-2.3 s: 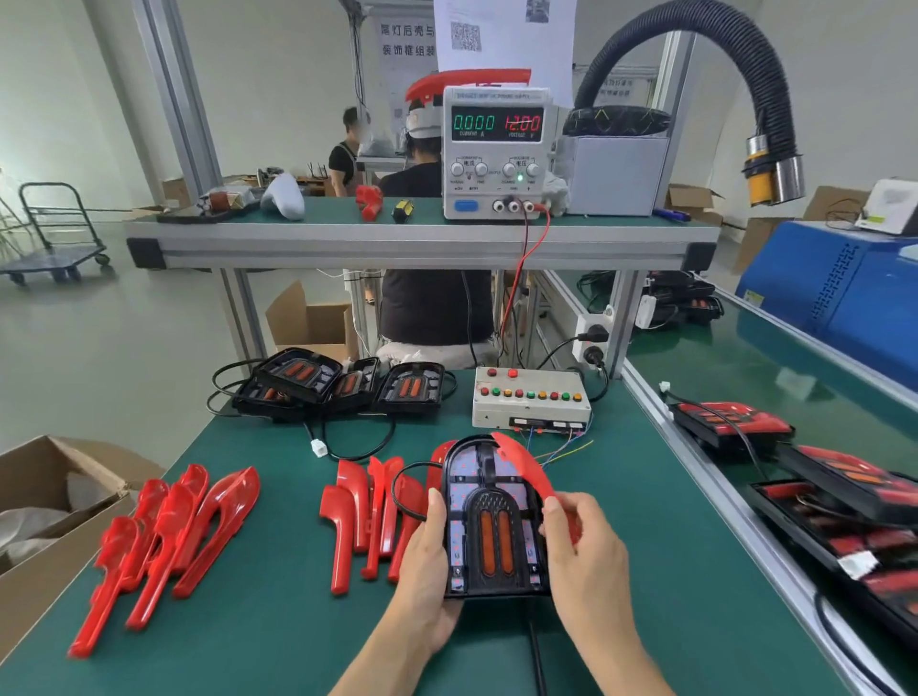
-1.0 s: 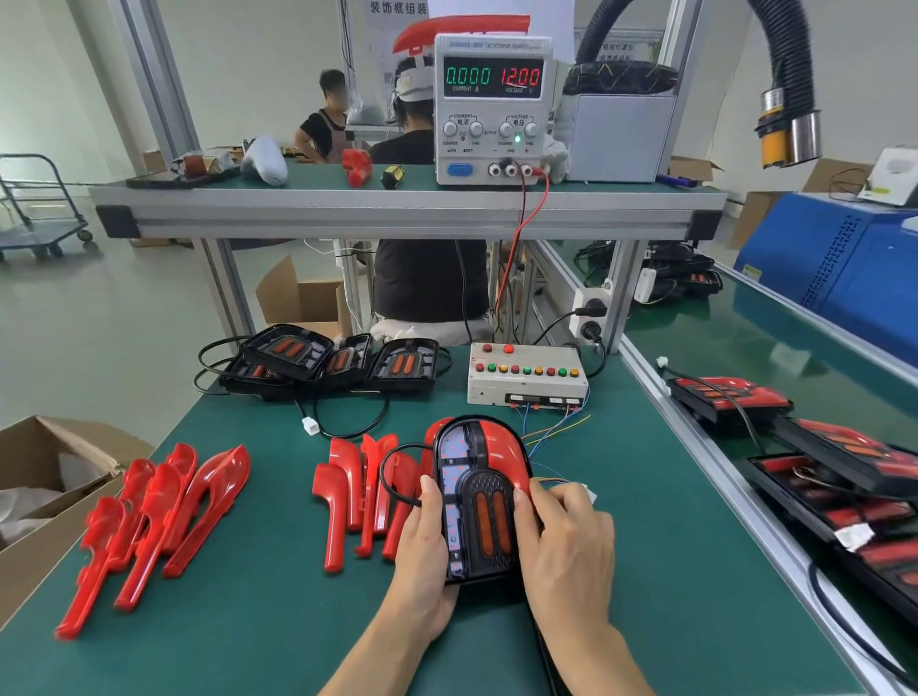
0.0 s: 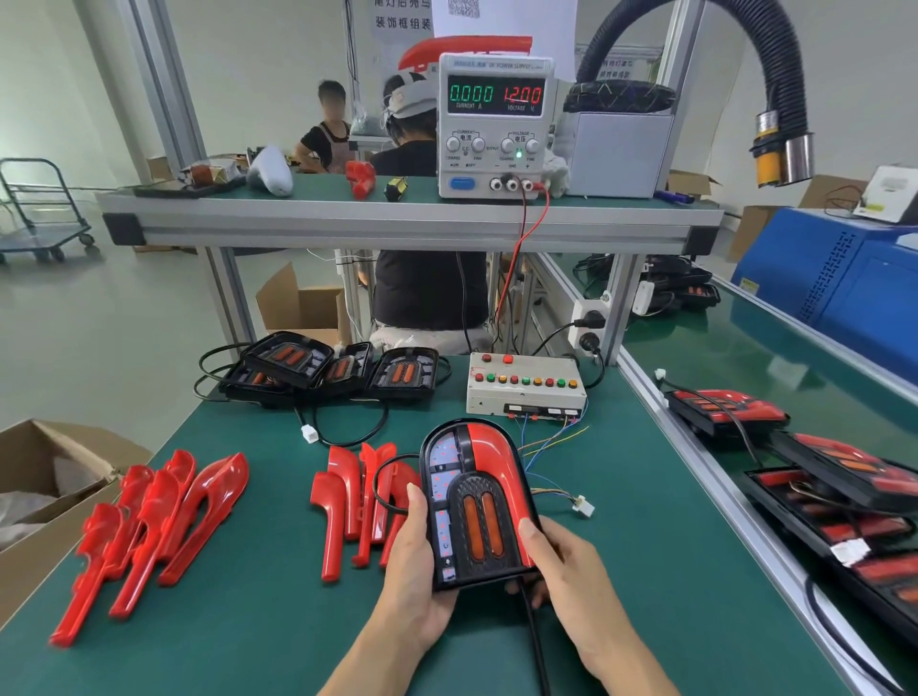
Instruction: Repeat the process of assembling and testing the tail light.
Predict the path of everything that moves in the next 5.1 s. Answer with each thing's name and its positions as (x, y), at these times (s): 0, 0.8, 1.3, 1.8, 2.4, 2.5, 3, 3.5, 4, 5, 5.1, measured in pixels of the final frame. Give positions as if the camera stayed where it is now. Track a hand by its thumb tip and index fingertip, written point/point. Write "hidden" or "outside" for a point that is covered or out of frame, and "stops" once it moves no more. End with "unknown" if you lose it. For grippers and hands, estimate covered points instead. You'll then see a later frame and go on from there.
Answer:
black tail light housing with cable: (479, 508) (488, 509) (486, 508) (487, 508) (487, 507) (486, 507) (491, 505) (488, 500) (491, 512) (498, 512) (499, 512)
curved red plastic lens: (514, 488) (517, 483) (516, 481) (518, 482) (516, 483) (516, 483) (523, 482) (523, 474) (524, 493) (531, 502) (532, 502)
left hand: (415, 482)/(479, 489) (513, 430)/(490, 428) (508, 445)/(482, 439) (506, 444)/(489, 436) (491, 444)/(491, 431) (489, 445)/(492, 431) (494, 424)/(494, 443) (487, 409)/(487, 445) (498, 419)/(488, 441) stops
right hand: (516, 517)/(495, 525) (524, 523)/(513, 500) (523, 525)/(513, 499) (522, 523)/(514, 497) (524, 523)/(511, 502) (523, 522)/(513, 500) (531, 514)/(517, 496) (537, 512)/(513, 492) (530, 454)/(507, 483) (491, 431)/(487, 440) (493, 430)/(487, 440)

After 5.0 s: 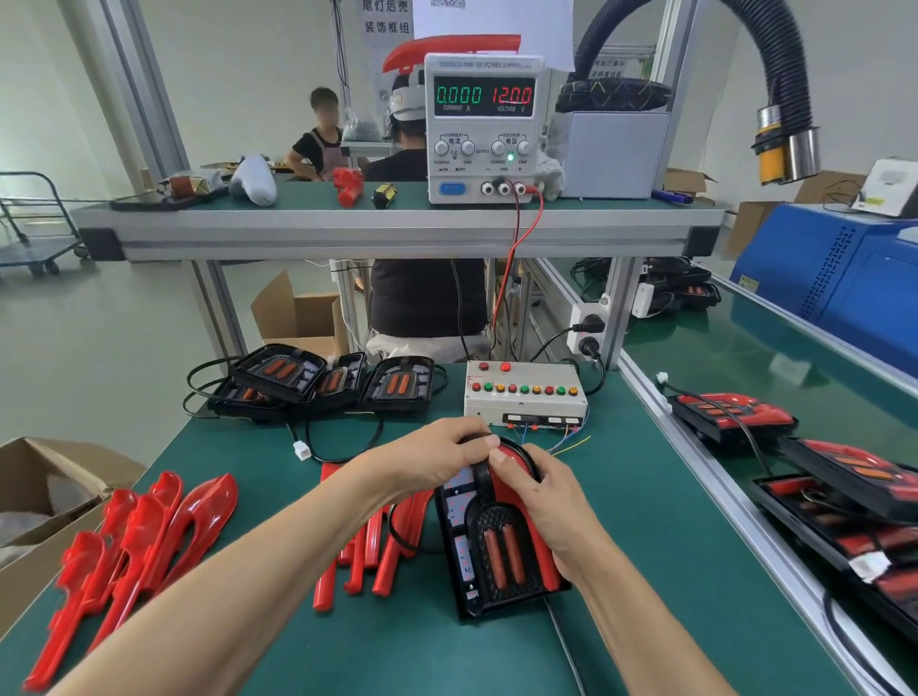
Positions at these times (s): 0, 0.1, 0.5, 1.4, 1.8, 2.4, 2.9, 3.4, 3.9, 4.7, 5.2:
black tail light housing with cable: (498, 534) (499, 534) (494, 534) (524, 521) (528, 518) (527, 519) (525, 520) (526, 519) (524, 518) (522, 522) (496, 452)
curved red plastic lens: (532, 522) (533, 522) (526, 504) (555, 492) (558, 489) (558, 491) (554, 493) (556, 494) (555, 492) (554, 495) (523, 423)
curved red plastic lens: (199, 535) (199, 535) (199, 535) (170, 547) (186, 528) (244, 491) (469, 474) (498, 485) (497, 485) (491, 507) (458, 458)
left hand: (500, 436)/(492, 456) (501, 433)/(487, 456) (504, 460)/(500, 455) (164, 526)/(167, 535) (211, 542)/(183, 538) (228, 507)/(252, 508) (474, 476)/(465, 486) (501, 485)/(480, 508) (505, 484)/(483, 505) (510, 512)/(490, 494) (472, 454)/(469, 450)
right hand: (489, 449)/(485, 456) (491, 447)/(485, 456) (513, 497)/(500, 487) (555, 501)/(539, 502) (557, 500)/(548, 495) (555, 500)/(536, 500) (548, 502)/(529, 503) (550, 498)/(531, 501) (549, 497)/(529, 500) (549, 494)/(530, 495) (539, 516)/(568, 504)

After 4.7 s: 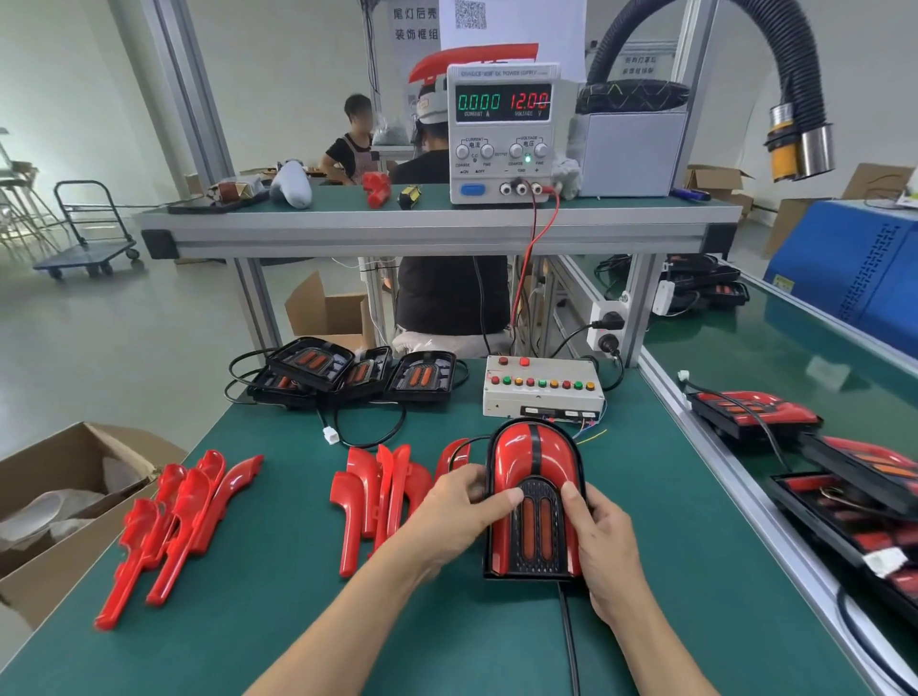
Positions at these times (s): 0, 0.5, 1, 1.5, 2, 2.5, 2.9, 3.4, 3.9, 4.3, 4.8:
black tail light housing with cable: (534, 504) (510, 437) (545, 452) (542, 453) (545, 452) (544, 450) (549, 447) (572, 459) (678, 511) (689, 510) (761, 495)
curved red plastic lens: (565, 479) (537, 411) (569, 424) (567, 426) (570, 423) (570, 422) (576, 420) (607, 447) (716, 521) (726, 522) (791, 478)
curved red plastic lens: (503, 487) (475, 441) (506, 452) (503, 455) (506, 454) (505, 452) (509, 446) (530, 450) (648, 478) (658, 477) (643, 495)
left hand: (522, 493)/(505, 478) (487, 438)/(486, 436) (529, 461)/(520, 446) (486, 414)/(505, 418) (492, 413)/(511, 420) (491, 415)/(511, 416) (531, 452)/(514, 427) (541, 424)/(541, 402) outside/(565, 666) outside (511, 518)/(532, 525)
right hand: (560, 478)/(543, 480) (549, 496)/(578, 488) (544, 497)/(535, 508) (536, 504)/(534, 502) (537, 507)/(534, 507) (540, 500)/(538, 506) (545, 499)/(541, 500) (654, 471)/(621, 456) (726, 514)/(691, 526) (732, 514)/(700, 526) (778, 509)/(707, 477)

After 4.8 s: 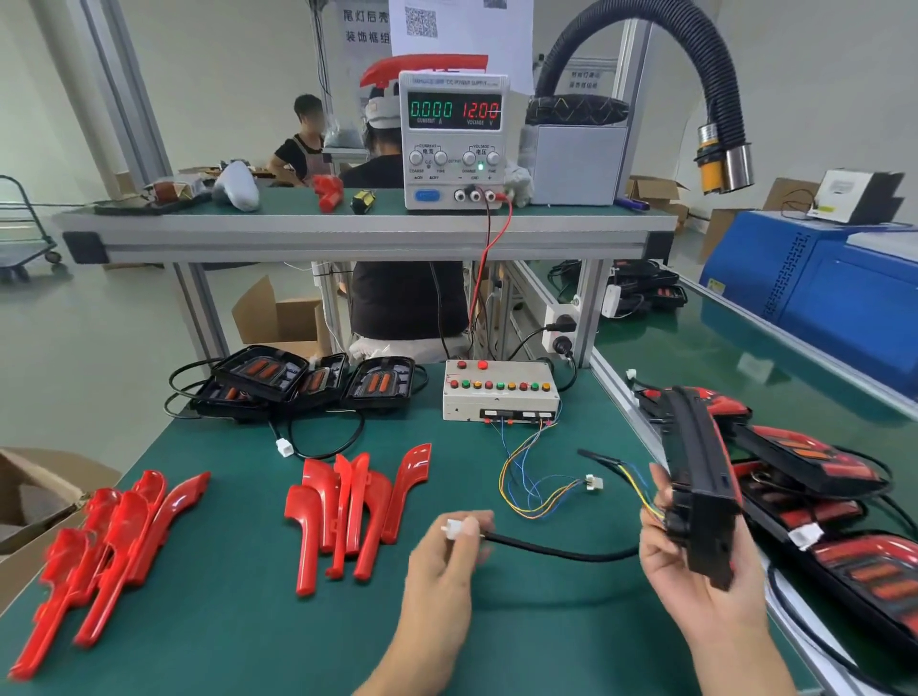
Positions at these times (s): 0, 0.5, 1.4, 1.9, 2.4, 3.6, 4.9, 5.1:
black tail light housing with cable: (700, 484) (621, 529) (575, 579) stops
curved red plastic lens: (724, 466) (654, 524) (610, 570) stops
curved red plastic lens: (596, 490) (583, 510) (534, 566) stops
white test connector with colored wires: (592, 484) (592, 484) (592, 484) (556, 448) (490, 446) (456, 449) stops
left hand: (471, 521)/(492, 526) (459, 485)/(464, 498) (519, 469)/(514, 474) (516, 489)/(515, 492) (493, 501)/(492, 492) (477, 496)/(472, 487) (476, 480)/(478, 480) (465, 475)/(481, 484)
right hand: (714, 495)/(653, 469) (643, 513)/(616, 528) (627, 493)/(633, 534) (559, 477)/(566, 479) (492, 460)/(499, 471) (482, 449)/(476, 468) stops

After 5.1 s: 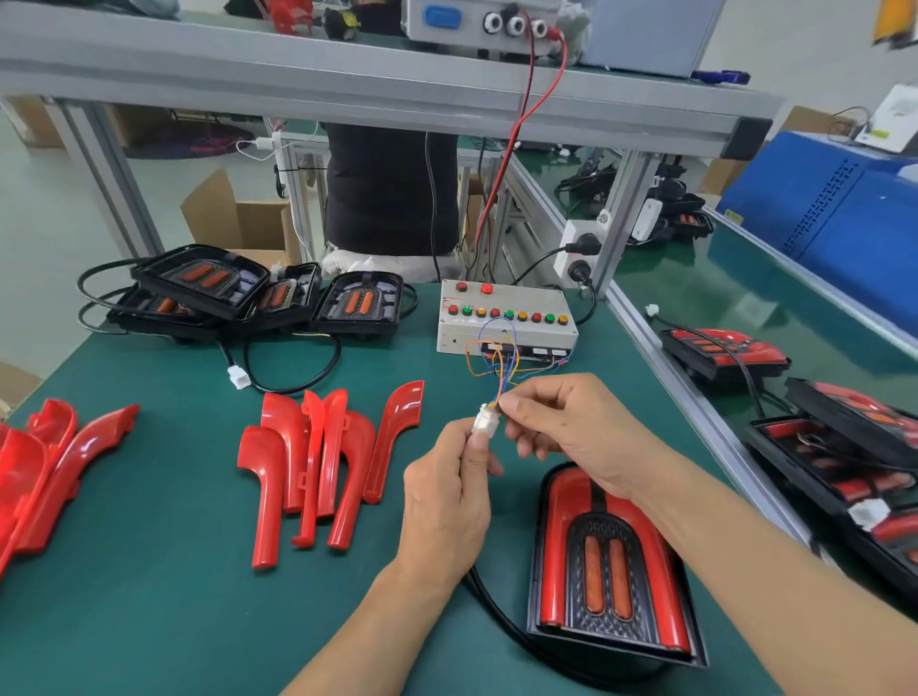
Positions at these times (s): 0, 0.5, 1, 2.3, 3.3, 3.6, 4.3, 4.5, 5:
black tail light housing with cable: (610, 565) (610, 565) (610, 565) (610, 565) (610, 565) (595, 555) (600, 446) (606, 442) (610, 442)
curved red plastic lens: (654, 557) (654, 557) (654, 557) (654, 557) (654, 557) (637, 546) (636, 443) (646, 441) (647, 441)
curved red plastic lens: (556, 544) (556, 544) (556, 544) (556, 544) (556, 544) (546, 530) (561, 422) (567, 419) (569, 419)
white test connector with colored wires: (489, 415) (485, 417) (494, 422) (486, 425) (459, 431) (467, 414) stops
left hand: (478, 431)/(494, 441) (473, 428)/(493, 449) (497, 436)/(485, 447) (497, 434)/(493, 449) (475, 440)/(449, 407) (432, 405)/(418, 371) (449, 323)/(461, 304) (446, 326)/(459, 296) (443, 326)/(463, 286)
right hand: (501, 402)/(494, 416) (494, 415)/(492, 420) (488, 399)/(496, 425) (481, 415)/(493, 432) (726, 555)/(682, 598) (644, 646)/(638, 634) (638, 507)/(630, 482) (641, 504)/(629, 477) (657, 506)/(635, 472)

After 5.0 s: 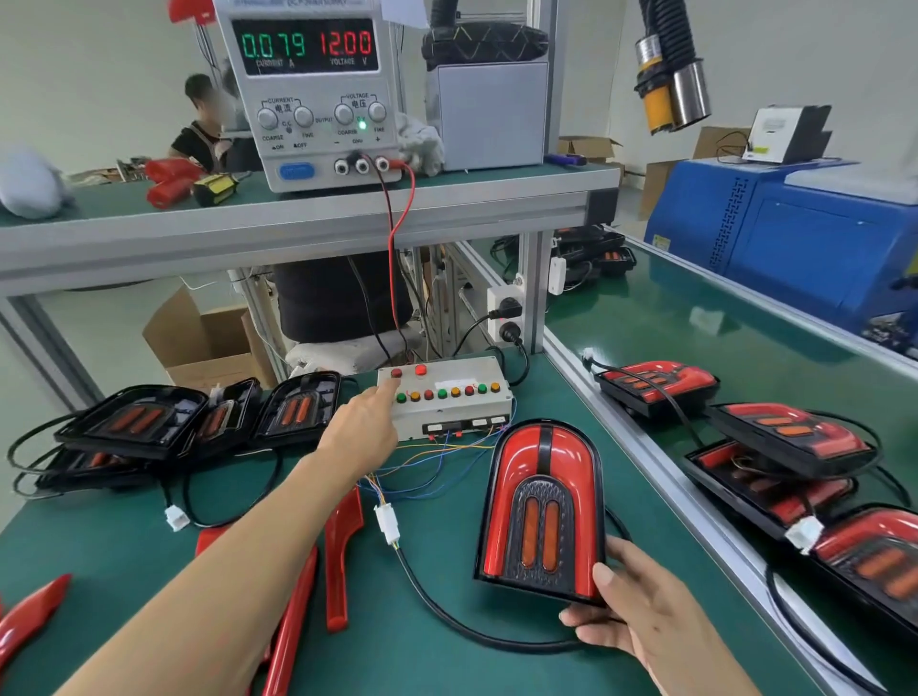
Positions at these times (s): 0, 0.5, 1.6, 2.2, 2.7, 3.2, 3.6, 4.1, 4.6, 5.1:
black tail light housing with cable: (542, 514) (542, 513) (544, 510) (543, 512) (542, 512) (542, 512) (536, 522) (522, 551) (514, 577) (514, 577)
curved red plastic lens: (582, 502) (584, 503) (586, 500) (586, 502) (585, 502) (585, 501) (576, 508) (563, 525) (552, 535) (552, 535)
curved red plastic lens: (502, 497) (503, 495) (504, 491) (503, 491) (501, 491) (500, 491) (493, 509) (466, 561) (428, 602) (428, 602)
white test connector with colored wires: (386, 517) (386, 517) (386, 517) (386, 517) (386, 517) (386, 517) (386, 517) (384, 530) (384, 559) (403, 559)
left hand: (374, 421)/(390, 377) (391, 419)/(411, 389) (395, 418)/(408, 394) (455, 411)/(480, 379) (458, 415)/(481, 380) (458, 421)/(482, 381) (434, 413)/(445, 412) (394, 497)/(373, 528) (417, 512)/(383, 549) (430, 507)/(398, 544)
right hand: (594, 575)/(576, 538) (594, 576)/(575, 538) (595, 572)/(576, 537) (590, 569)/(575, 535) (587, 571)/(578, 532) (587, 572)/(576, 535) (591, 581)/(570, 544) (578, 582)/(558, 571) (554, 579)/(576, 577) (406, 543)/(417, 534)

